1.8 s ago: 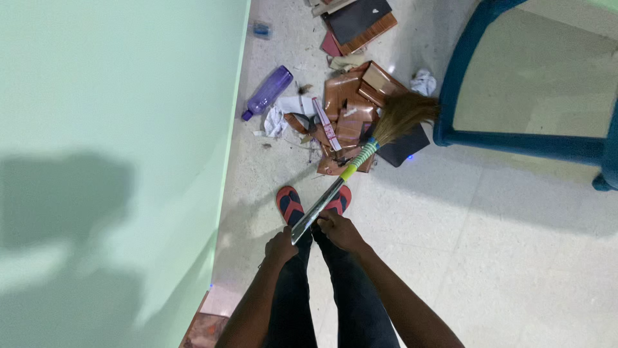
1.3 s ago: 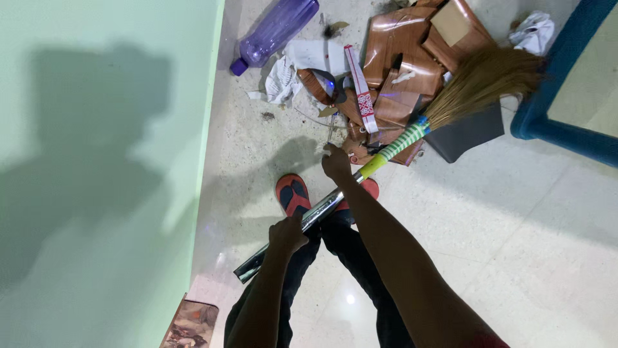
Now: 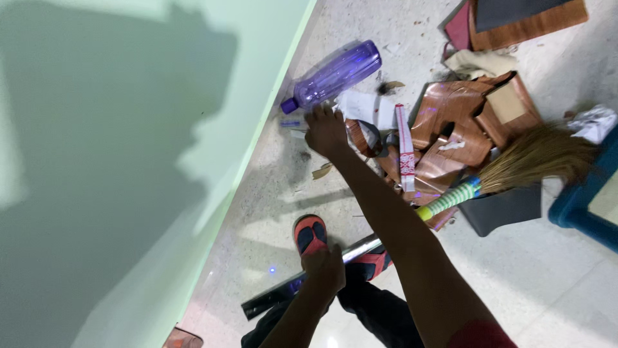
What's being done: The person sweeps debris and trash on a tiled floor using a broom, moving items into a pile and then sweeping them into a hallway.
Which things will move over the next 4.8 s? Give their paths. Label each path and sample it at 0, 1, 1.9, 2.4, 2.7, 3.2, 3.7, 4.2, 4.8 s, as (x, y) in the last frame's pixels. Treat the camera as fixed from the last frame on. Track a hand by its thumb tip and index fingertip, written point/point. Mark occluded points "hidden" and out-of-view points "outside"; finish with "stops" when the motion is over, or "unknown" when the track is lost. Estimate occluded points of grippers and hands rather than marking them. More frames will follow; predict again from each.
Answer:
grass broom with metal handle: (430, 210) (431, 228) outside outside outside outside outside outside outside
purple plastic bottle: (334, 75) (373, 341) hidden outside outside stops
blue and white pen: (292, 124) hidden hidden hidden hidden outside outside stops
black sheet: (504, 208) (504, 208) (504, 208) (504, 208) (504, 208) (504, 208) (504, 208) (504, 208) (578, 305)
left hand: (337, 267)/(334, 252) (329, 270)/(326, 255) outside outside outside outside outside outside outside
right hand: (312, 136)/(310, 119) outside unknown

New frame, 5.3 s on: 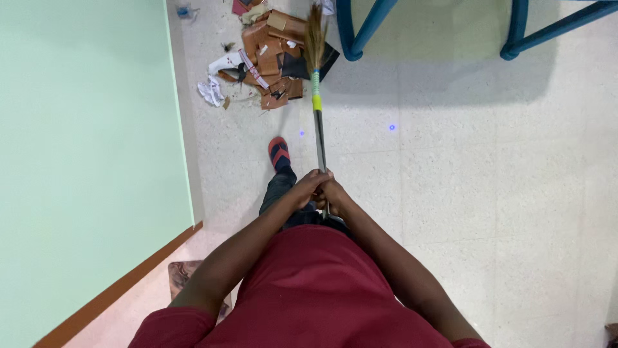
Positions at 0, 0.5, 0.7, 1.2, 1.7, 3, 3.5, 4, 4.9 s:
grass broom with metal handle: (317, 103) (301, 122) (304, 139) (251, 162) (251, 112) (316, 116) (322, 134) (324, 108) (319, 47)
pile of brown laminate scraps: (273, 56) (273, 56) (273, 56) (273, 56) (273, 56) (289, 53) (283, 54) (292, 45) outside
black sheet: (309, 63) (309, 63) (309, 63) (309, 63) (309, 63) (309, 63) (309, 63) (309, 63) outside
crumpled white paper: (210, 92) (210, 92) (210, 92) (210, 92) (265, 18) (302, 2) (302, 2) (302, 2) hidden
left hand: (329, 173)/(327, 176) (316, 172)/(317, 178) (330, 190)/(330, 191) (299, 174)/(302, 178) (303, 159)/(303, 157) (346, 154)/(347, 157) (356, 179)/(361, 181) (341, 163)/(342, 155) (328, 124)/(328, 121)
right hand: (318, 184)/(314, 183) (315, 183)/(314, 177) (325, 202)/(322, 196) (299, 187)/(298, 186) (304, 166)/(293, 154) (338, 166)/(336, 161) (352, 189)/(345, 171) (327, 175)/(331, 156) (331, 136)/(336, 118)

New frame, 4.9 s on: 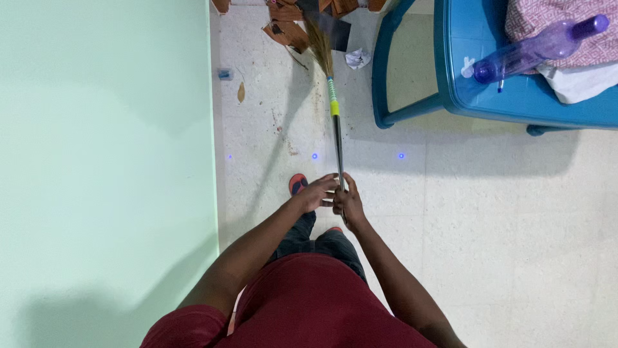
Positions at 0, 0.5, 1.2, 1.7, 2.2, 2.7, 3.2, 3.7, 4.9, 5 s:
grass broom with metal handle: (335, 108) (346, 146) (330, 169) (335, 198) (333, 174) (312, 166) (313, 157) (310, 145) (389, 44) (389, 58)
pile of brown laminate scraps: (293, 21) (295, 8) stops
left hand: (334, 180)/(335, 174) (338, 184)/(338, 199) (325, 210)/(325, 220) (311, 228)/(311, 236) (315, 226)/(318, 228) (321, 218)/(320, 220) (319, 215)/(320, 214) (322, 195)/(320, 190) (384, 110)/(383, 116) (383, 101)/(379, 107)
right hand: (336, 194)/(343, 174) (331, 200)/(333, 187) (318, 221)/(317, 221) (305, 232)/(302, 232) (314, 226)/(311, 231) (322, 216)/(316, 223) (312, 207)/(309, 214) (318, 188)/(315, 195) (377, 105)/(371, 115) (375, 97)/(373, 105)

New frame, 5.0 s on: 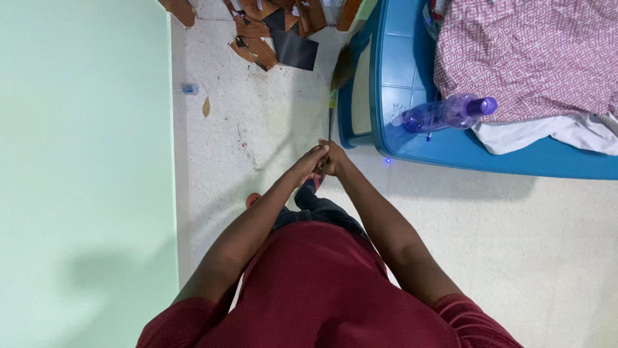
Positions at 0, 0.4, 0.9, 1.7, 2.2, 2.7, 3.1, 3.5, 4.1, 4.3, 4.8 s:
grass broom with metal handle: (332, 102) (349, 73) (360, 72) (321, 61) (300, 77) (259, 147) (267, 141) (245, 209) (259, 182) (258, 221) (286, 171)
pile of brown laminate scraps: (268, 27) (268, 27) (268, 27) (263, 17) (259, 38) (279, 34) stops
black sheet: (295, 49) (295, 49) (295, 49) (290, 28) (276, 31) (267, 39) stops
left hand: (326, 146)/(327, 148) (344, 131)/(344, 146) (357, 137)/(349, 137) (344, 126)/(343, 131) (333, 132)/(328, 133) (314, 173)/(325, 181) (303, 178)/(313, 181) (305, 210)/(313, 216) (301, 223)/(306, 217) (315, 236)/(320, 233) (315, 211)/(326, 209)
right hand: (323, 138)/(322, 146) (337, 127)/(336, 128) (344, 122)/(349, 124) (342, 119)/(339, 120) (326, 128)/(328, 133) (321, 187)/(310, 175) (304, 178)/(300, 170) (309, 214)/(315, 222) (306, 231)/(298, 222) (317, 239)/(323, 242) (318, 223)/(312, 206)

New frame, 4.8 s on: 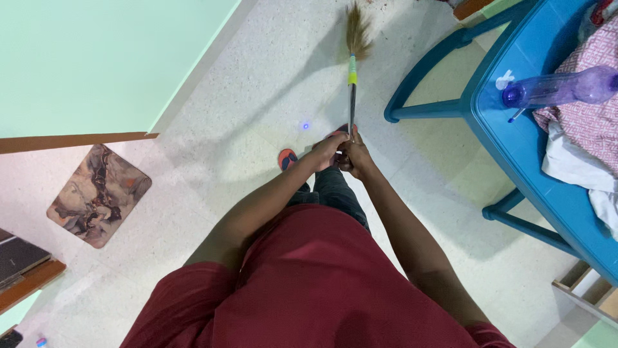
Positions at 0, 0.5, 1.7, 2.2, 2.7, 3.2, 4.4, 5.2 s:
grass broom with metal handle: (352, 78) (295, 150) (338, 57) (309, 51) outside outside (326, 23) (375, 23)
left hand: (346, 135)/(352, 142) (354, 159)/(355, 173) (338, 113)/(341, 123) (337, 86)/(340, 94) (365, 46)/(368, 64) (355, 23)/(354, 44) (324, 86)/(324, 100) (339, 80)/(342, 82)
right hand: (345, 144)/(348, 128) (350, 169)/(355, 175) (336, 125)/(341, 112) (334, 102)/(334, 100) (362, 58)/(359, 48) (349, 37)/(349, 41) (314, 92)/(311, 89) (331, 72)/(335, 67)

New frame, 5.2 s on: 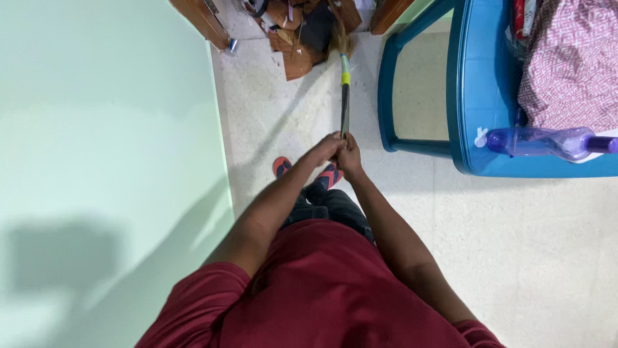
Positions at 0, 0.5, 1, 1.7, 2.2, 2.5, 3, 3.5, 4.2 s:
grass broom with metal handle: (346, 78) (356, 83) (351, 63) (385, 84) (391, 80) (375, 79) (341, 86) (334, 135) (304, 146)
pile of brown laminate scraps: (299, 34) (292, 32) (311, 25) (328, 3) stops
black sheet: (318, 29) (317, 33) (319, 19) (331, 17) stops
left hand: (346, 140)/(348, 139) (361, 170)/(349, 153) (365, 132)/(363, 132) (377, 141)/(364, 136) (378, 141)/(370, 146) (373, 144)/(366, 145) (349, 137)/(343, 141) (332, 163)/(334, 172) (314, 175)/(312, 184)
right hand: (337, 142)/(336, 134) (354, 173)/(359, 158) (365, 130)/(356, 141) (366, 137)/(367, 131) (371, 137)/(374, 131) (374, 147)/(380, 153) (333, 148)/(331, 150) (324, 174)/(321, 177) (306, 186)/(305, 191)

